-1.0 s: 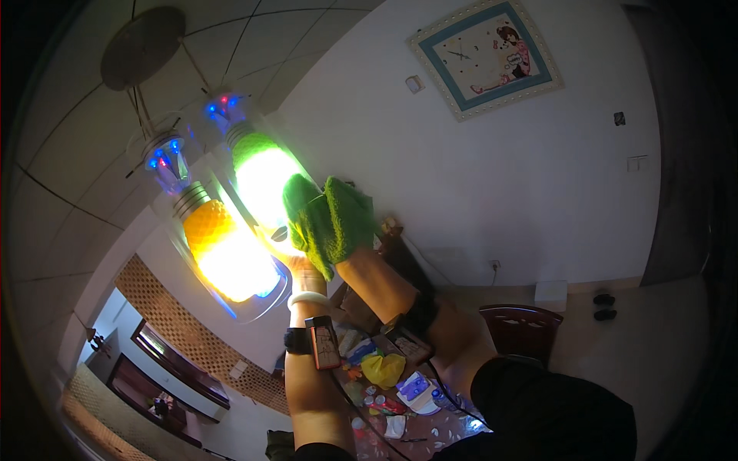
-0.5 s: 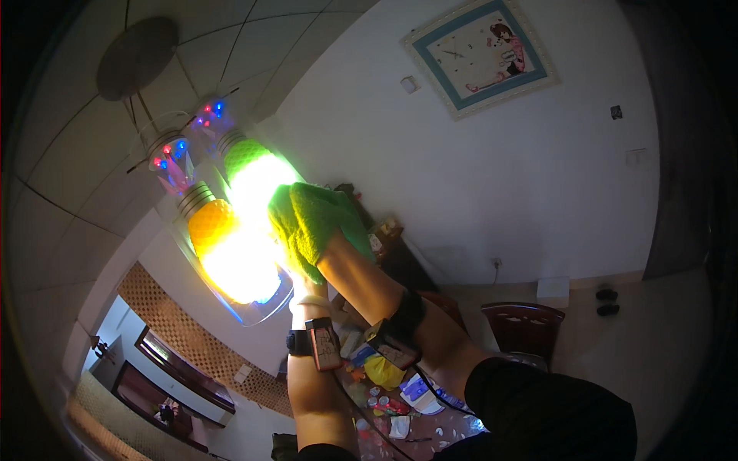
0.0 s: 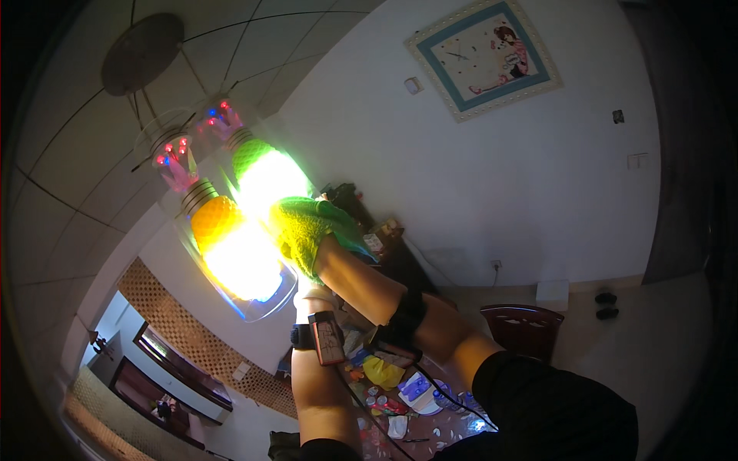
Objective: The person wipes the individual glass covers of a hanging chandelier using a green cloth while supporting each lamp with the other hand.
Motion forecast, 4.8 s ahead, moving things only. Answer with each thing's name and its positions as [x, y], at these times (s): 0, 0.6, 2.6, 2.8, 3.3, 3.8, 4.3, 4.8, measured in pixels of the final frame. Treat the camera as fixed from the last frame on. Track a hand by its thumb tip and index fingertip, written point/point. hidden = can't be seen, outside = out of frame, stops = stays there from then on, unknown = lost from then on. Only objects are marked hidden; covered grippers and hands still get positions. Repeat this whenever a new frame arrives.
green cloth: [314, 229] [319, 220] [324, 223] [316, 223] [319, 224] [376, 215] [370, 176] [353, 237]
left hand: [294, 237]/[305, 225] [298, 230]/[304, 220] [305, 232]/[311, 216] [312, 234]/[318, 220] [295, 226]/[308, 210] [275, 221]/[326, 195] [273, 218]/[321, 198] [317, 217]/[316, 206]
right hand: [293, 241]/[299, 229] [302, 236]/[309, 231] [333, 195]/[322, 189] [333, 195]/[328, 191] [329, 190]/[311, 189] [342, 210]/[345, 197] [351, 180]/[353, 172] [336, 226]/[336, 224]

